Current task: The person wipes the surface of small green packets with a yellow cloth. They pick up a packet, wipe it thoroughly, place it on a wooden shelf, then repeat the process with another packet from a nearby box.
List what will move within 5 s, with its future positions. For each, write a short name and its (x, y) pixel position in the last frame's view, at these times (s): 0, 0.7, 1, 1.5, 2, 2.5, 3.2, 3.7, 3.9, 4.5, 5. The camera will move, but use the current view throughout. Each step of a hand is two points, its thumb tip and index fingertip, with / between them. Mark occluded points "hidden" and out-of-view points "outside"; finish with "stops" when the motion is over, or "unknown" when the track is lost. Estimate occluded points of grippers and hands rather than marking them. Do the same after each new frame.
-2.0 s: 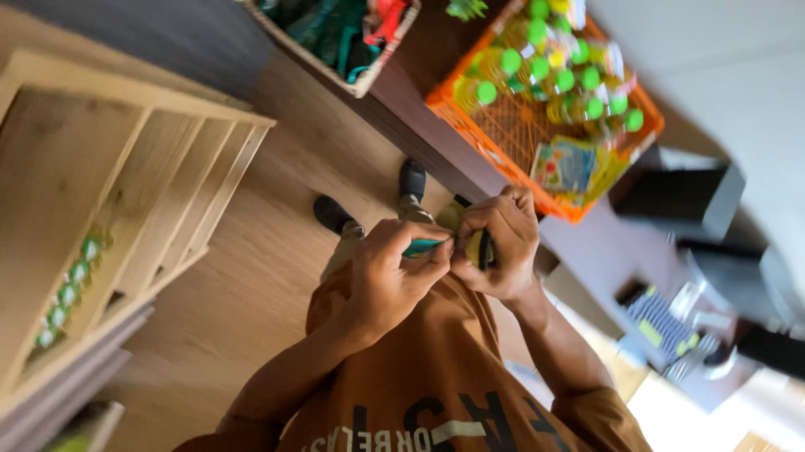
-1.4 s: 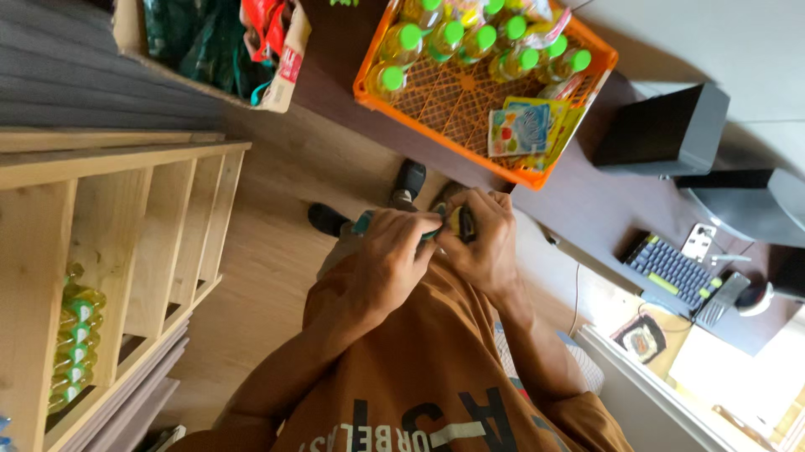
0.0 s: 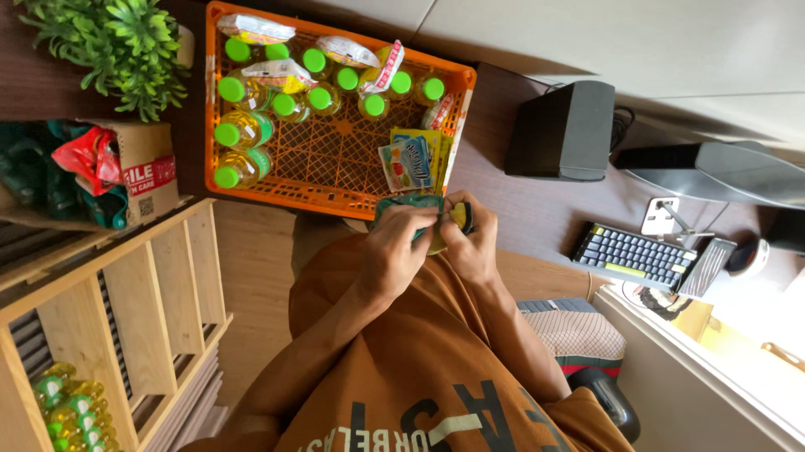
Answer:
small green packet: (409, 207) (446, 213) (446, 207) (402, 230) (177, 330) (162, 339) (104, 378) (134, 345) (99, 378) (143, 360) (157, 381)
yellow cloth with dark trim: (455, 220) (484, 201) (491, 204) (474, 180) (217, 249) (43, 391) (19, 407) (19, 385) (57, 391) (36, 390) (37, 401)
left hand: (431, 226)/(429, 218) (455, 212)/(450, 210) (451, 215)/(444, 212) (387, 223)/(374, 213) (188, 329)/(185, 316) (125, 331)/(140, 316) (62, 396)/(72, 355) (70, 366)/(97, 311) (47, 394)/(57, 340) (80, 367)/(107, 326) (74, 379)/(109, 332)
right hand: (447, 216)/(445, 214) (494, 184)/(490, 186) (504, 182)/(501, 182) (495, 180)/(490, 152) (241, 247)/(229, 247) (73, 390)/(23, 402) (55, 385)/outside (71, 370)/(12, 401) (104, 377)/(55, 413) (77, 386)/(39, 404) (77, 389)/(36, 422)

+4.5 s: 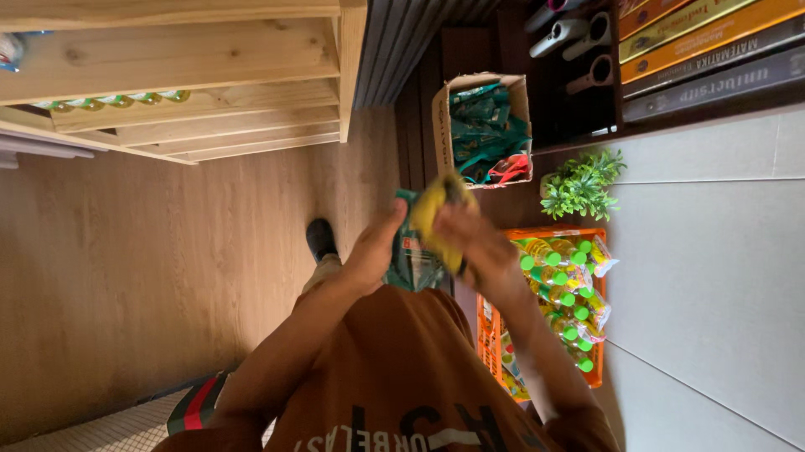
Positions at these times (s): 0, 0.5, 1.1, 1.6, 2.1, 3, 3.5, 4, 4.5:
small green packet: (410, 249) (408, 272) (405, 233) (375, 174) (372, 167) (383, 172) (382, 170) (386, 172) (379, 154)
yellow cloth with dark trim: (441, 218) (431, 220) (413, 202) (386, 209) (384, 207) (382, 228) (383, 228) (382, 231) (377, 197)
left hand: (397, 201)/(426, 211) (384, 198)/(443, 228) (366, 197)/(411, 218) (365, 211)/(393, 200) (356, 203)/(387, 195) (352, 197)/(400, 187) (347, 193)/(396, 187) (349, 194)/(400, 186) (350, 211)/(389, 190)
right hand: (451, 248)/(437, 226) (446, 247)/(422, 227) (431, 232)/(413, 196) (397, 244)/(376, 200) (401, 241)/(373, 201) (393, 258)/(361, 225) (396, 263)/(365, 232) (396, 264)/(363, 232) (395, 236)/(360, 202)

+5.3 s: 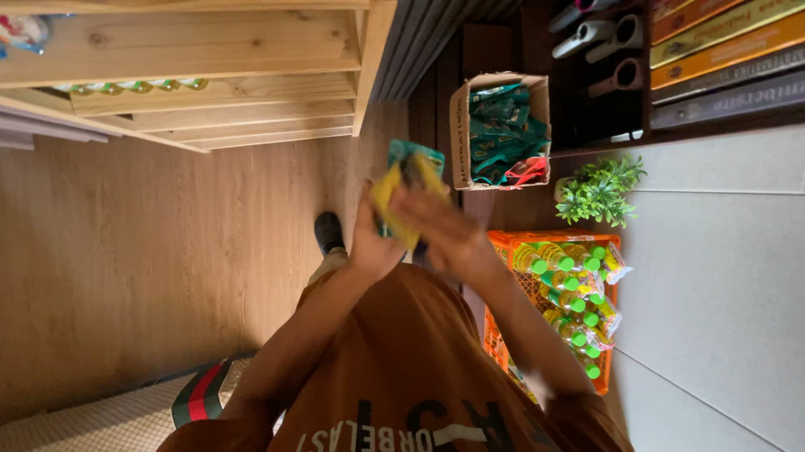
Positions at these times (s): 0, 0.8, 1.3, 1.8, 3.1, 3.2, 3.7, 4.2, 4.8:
small green packet: (416, 157) (411, 164) (403, 142) (445, 141) (585, 105) (601, 112) (557, 116) (535, 115) (511, 165)
yellow cloth with dark trim: (406, 197) (403, 222) (406, 203) (454, 210) (628, 161) (578, 196) (551, 193) (583, 155) (598, 127)
left hand: (386, 208)/(399, 181) (354, 185)/(415, 179) (356, 167)/(417, 153) (395, 157)/(456, 150) (545, 108)/(596, 113) (542, 103)/(613, 127) (516, 104)/(566, 116) (502, 122)/(530, 114) (507, 162)/(523, 149)
right hand: (437, 230)/(396, 201) (428, 257)/(391, 235) (429, 252)/(398, 216) (465, 253)/(452, 206) (595, 218)/(625, 165) (563, 234)/(591, 186) (543, 238)/(564, 186) (562, 202)/(588, 164) (579, 185)/(606, 132)

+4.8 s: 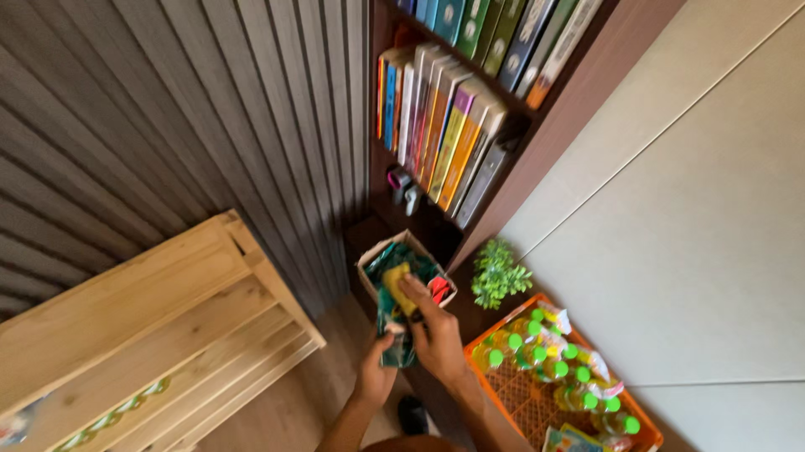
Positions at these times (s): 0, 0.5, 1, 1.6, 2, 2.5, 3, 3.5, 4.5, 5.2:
small green packet: (394, 334) (414, 308) (366, 324) (382, 347) (383, 345) (383, 377) (385, 319) (382, 364) (357, 335) (369, 346)
yellow cloth with dark trim: (400, 288) (454, 312) (389, 331) (394, 304) (399, 305) (382, 321) (376, 353) (395, 320) (389, 345) (391, 326)
left hand: (387, 334)/(397, 317) (402, 308)/(395, 280) (355, 327)/(385, 295) (364, 324)/(392, 304) (358, 325)/(380, 291) (356, 331)/(377, 295) (322, 337)/(375, 299) (339, 332)/(395, 320) (347, 335)/(368, 290) (342, 319)/(392, 301)
right hand: (422, 328)/(404, 289) (446, 308)/(435, 297) (412, 363)/(390, 331) (411, 343)/(391, 303) (413, 346)/(391, 307) (406, 360)/(369, 327) (401, 382)/(360, 359) (422, 360)/(386, 330) (412, 385)/(385, 346) (404, 370)/(379, 331)

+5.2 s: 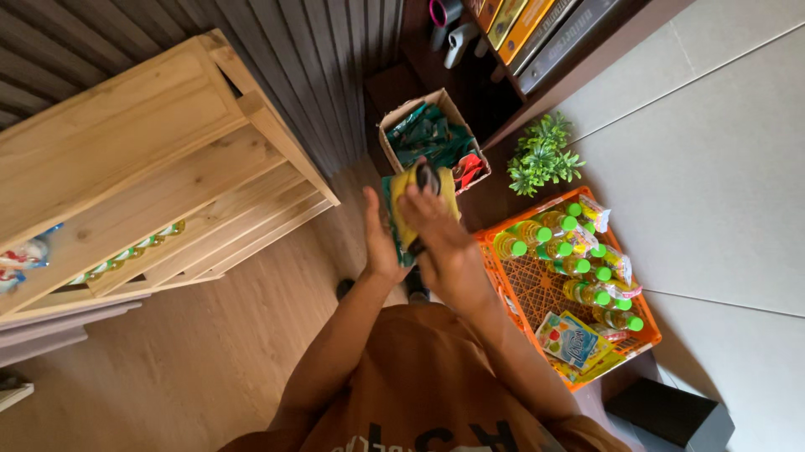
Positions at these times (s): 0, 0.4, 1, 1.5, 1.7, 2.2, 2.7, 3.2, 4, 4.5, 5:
small green packet: (391, 218) (390, 204) (390, 199) (389, 194) (388, 195) (388, 197) (390, 207) (391, 205) (390, 206) (386, 203) (377, 202)
yellow cloth with dark trim: (421, 201) (415, 205) (418, 233) (415, 240) (420, 229) (409, 247) (431, 229) (427, 236) (473, 247) (440, 230) (421, 242)
left hand: (363, 187)/(421, 171) (354, 186)/(411, 158) (342, 187)/(390, 154) (342, 182)/(390, 150) (347, 182)/(393, 149) (339, 188)/(383, 153) (370, 200)/(389, 146) (383, 208)/(403, 149) (364, 196)/(383, 165) (386, 206)/(382, 163) (375, 209)/(381, 162)
right hand: (431, 249)/(408, 205) (422, 251)/(402, 213) (435, 266)/(407, 239) (433, 271)/(401, 252) (436, 262)/(404, 238) (433, 279)/(394, 251) (439, 265)/(430, 228) (448, 275)/(421, 236) (488, 253)/(485, 239) (437, 251)/(432, 224) (426, 263)/(415, 237)

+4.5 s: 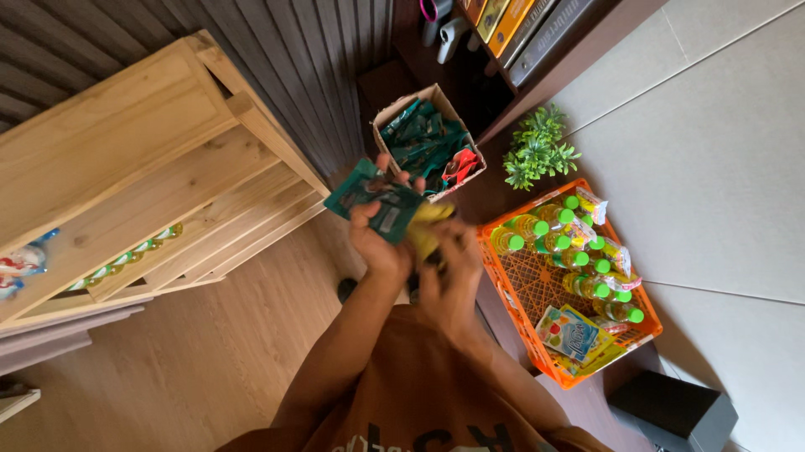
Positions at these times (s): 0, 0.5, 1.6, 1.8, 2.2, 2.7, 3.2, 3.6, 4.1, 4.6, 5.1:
small green packet: (375, 201) (366, 201) (370, 201) (367, 203) (364, 202) (354, 208) (344, 208) (352, 220) (326, 229) (296, 286) (184, 386)
yellow cloth with dark trim: (430, 229) (410, 241) (429, 219) (461, 205) (426, 206) (418, 213) (413, 251) (422, 249) (418, 283) (364, 240) (247, 313)
left hand: (374, 205)/(370, 160) (363, 208)/(370, 159) (370, 209)/(375, 165) (366, 212)/(361, 160) (368, 210)/(366, 166) (366, 223)/(347, 167) (353, 227)/(331, 163) (378, 243)/(341, 166) (322, 258)/(324, 185) (298, 310)/(289, 239) (206, 392)/(158, 346)
right hand: (427, 249)/(421, 222) (416, 262)/(404, 237) (437, 247)/(425, 217) (470, 226)/(472, 196) (426, 234)/(419, 203) (418, 246)/(407, 205) (420, 261)/(410, 236) (422, 235)/(411, 237) (437, 275)/(426, 261) (397, 275)/(372, 258) (286, 324)/(252, 319)

